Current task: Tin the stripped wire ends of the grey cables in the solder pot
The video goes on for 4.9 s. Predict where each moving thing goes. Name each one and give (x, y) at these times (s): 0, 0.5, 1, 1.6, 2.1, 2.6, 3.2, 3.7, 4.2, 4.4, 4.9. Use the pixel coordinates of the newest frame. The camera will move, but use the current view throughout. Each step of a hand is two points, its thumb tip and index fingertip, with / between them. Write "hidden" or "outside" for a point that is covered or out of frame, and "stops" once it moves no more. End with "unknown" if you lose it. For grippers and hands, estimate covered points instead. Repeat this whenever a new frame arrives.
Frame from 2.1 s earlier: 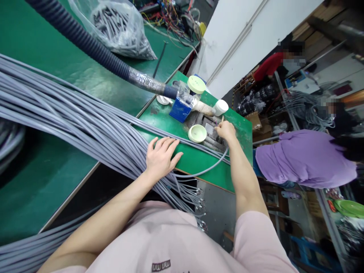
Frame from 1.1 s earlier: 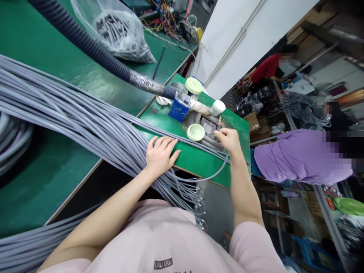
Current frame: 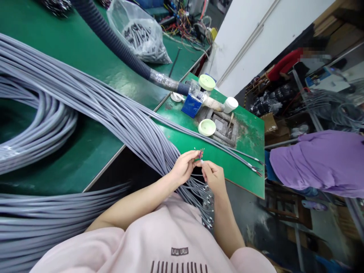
grey cable with stripped wire ends: (203, 165) (203, 164) (209, 176) (209, 176) (203, 185) (199, 186) (242, 187) (239, 161) (233, 157) stops
left hand: (201, 153)/(201, 156) (205, 161)/(209, 162) (210, 166)/(209, 170) (214, 177)/(209, 183) (204, 171)/(205, 178) (200, 164)/(203, 169) (197, 159)/(203, 157) (181, 142)/(183, 141) (182, 144)/(185, 143) stops
right hand: (201, 162)/(196, 168) (204, 162)/(205, 176) (211, 157)/(208, 157) (225, 146)/(222, 155) (204, 158)/(206, 160) (211, 161)/(210, 162) (236, 150)/(233, 143) (228, 121)/(223, 121) (216, 121)/(212, 122) stops

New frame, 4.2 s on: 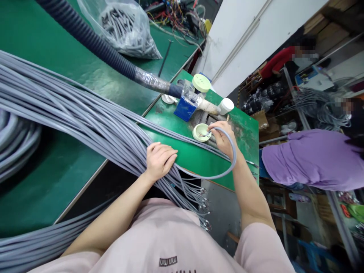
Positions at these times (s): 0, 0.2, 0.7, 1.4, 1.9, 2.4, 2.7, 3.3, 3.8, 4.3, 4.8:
grey cable with stripped wire ends: (230, 168) (229, 167) (229, 167) (236, 156) (230, 147) (230, 148) (246, 190) (215, 220) (212, 222) (212, 217) (209, 200)
left hand: (175, 155)/(178, 153) (175, 155)/(178, 153) (176, 156)/(178, 153) (175, 155)/(177, 153) (175, 155)/(178, 153) (175, 155)/(177, 153) (176, 155)/(178, 154) (202, 176)/(200, 181) (204, 178)/(199, 184) (204, 179)/(199, 186) (204, 179)/(200, 182)
right hand: (212, 129)/(208, 130) (210, 129)/(206, 130) (209, 129)/(206, 130) (231, 117)/(227, 119) (228, 117)/(226, 119) (228, 117)/(224, 119) (233, 149)/(227, 144) (206, 202)/(205, 198) (205, 208)/(205, 203) (212, 205)/(207, 202) (209, 202)/(208, 198)

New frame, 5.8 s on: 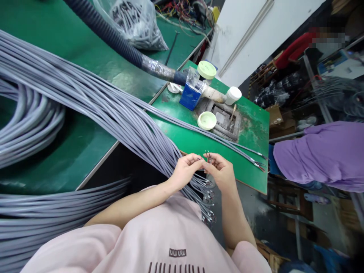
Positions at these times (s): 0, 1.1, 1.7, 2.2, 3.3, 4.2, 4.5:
grey cable with stripped wire ends: (209, 168) (234, 163) (228, 154) (227, 152) (233, 156) (227, 153) (227, 153)
left hand: (207, 161)/(203, 163) (194, 144)/(195, 143) (193, 148)/(195, 147) stops
right hand: (202, 162)/(203, 157) (235, 126)/(237, 131) (226, 120)/(227, 120) (225, 119)/(226, 116) (229, 119)/(231, 122) (226, 118)/(227, 115) (226, 118)/(227, 116)

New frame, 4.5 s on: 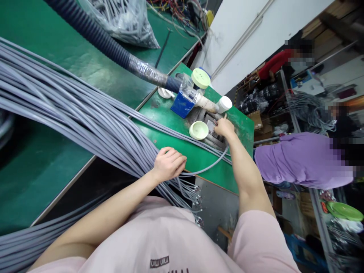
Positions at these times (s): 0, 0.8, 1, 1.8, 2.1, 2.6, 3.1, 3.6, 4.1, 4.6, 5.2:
grey cable with stripped wire ends: (217, 162) (217, 162) (220, 161) (230, 187) (232, 192) (227, 203) (212, 195) (209, 191) (206, 190) (206, 188) (212, 173)
left hand: (184, 160)/(186, 159) (184, 160)/(186, 159) (184, 160)/(186, 159) (185, 161)/(186, 160) (185, 161)/(186, 160) (197, 173)/(196, 171) (212, 176)/(205, 171) (207, 177)/(200, 172) (203, 165)/(198, 165) (204, 169)/(199, 168) (183, 160)/(184, 159)
right hand: (217, 128)/(218, 125) (216, 127)/(217, 125) (218, 126)/(219, 127) (231, 154)/(233, 161) (232, 160)/(233, 167) (228, 171)/(226, 176) (210, 170)/(208, 173) (207, 167)/(206, 168) (201, 167)/(200, 170) (205, 158)/(204, 159) (201, 130)/(200, 131)

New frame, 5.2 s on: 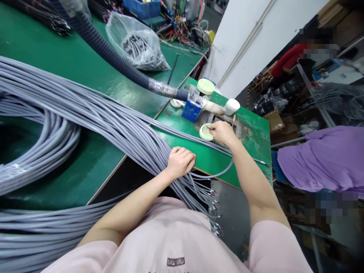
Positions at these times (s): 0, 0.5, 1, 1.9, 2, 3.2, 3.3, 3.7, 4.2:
grey cable with stripped wire ends: (224, 171) (223, 171) (230, 164) (223, 164) (223, 164) (217, 183) (214, 182) (203, 169) (200, 168)
left hand: (195, 158)/(196, 158) (194, 159)/(196, 158) (194, 159)/(197, 158) (194, 158)/(197, 157) (194, 158)/(197, 157) (193, 163)/(193, 163) (193, 165)/(194, 164) (200, 167)/(200, 167) (199, 163)/(198, 160)
right hand: (210, 131)/(210, 132) (209, 130)/(208, 131) (230, 127)/(230, 128) (225, 127)/(224, 127) (225, 127)/(224, 127) (208, 158)/(207, 147) (205, 160)/(204, 148) (198, 165)/(198, 152) (198, 165)/(198, 152)

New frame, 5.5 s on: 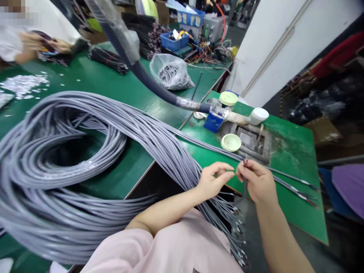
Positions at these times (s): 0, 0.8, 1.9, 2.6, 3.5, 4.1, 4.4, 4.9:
grey cable with stripped wire ends: (246, 186) (246, 185) (248, 182) (254, 182) (266, 202) (253, 233) hidden hidden
grey cable with stripped wire ends: (227, 155) (227, 155) (227, 155) (227, 155) (227, 155) (227, 155) (234, 158) (241, 175)
left hand: (234, 173)/(232, 169) (220, 170)/(222, 165) (221, 169)/(222, 166) (221, 169)/(221, 165) (221, 169)/(221, 166) (231, 170)/(233, 166) (242, 169)/(240, 164) (248, 180)/(244, 176)
right hand: (239, 165)/(241, 169) (233, 141)/(232, 143) (253, 140)/(252, 141) (258, 139)/(257, 142) (285, 175)/(277, 184) (285, 251)/outside (256, 243)/(255, 246) (260, 200)/(250, 190)

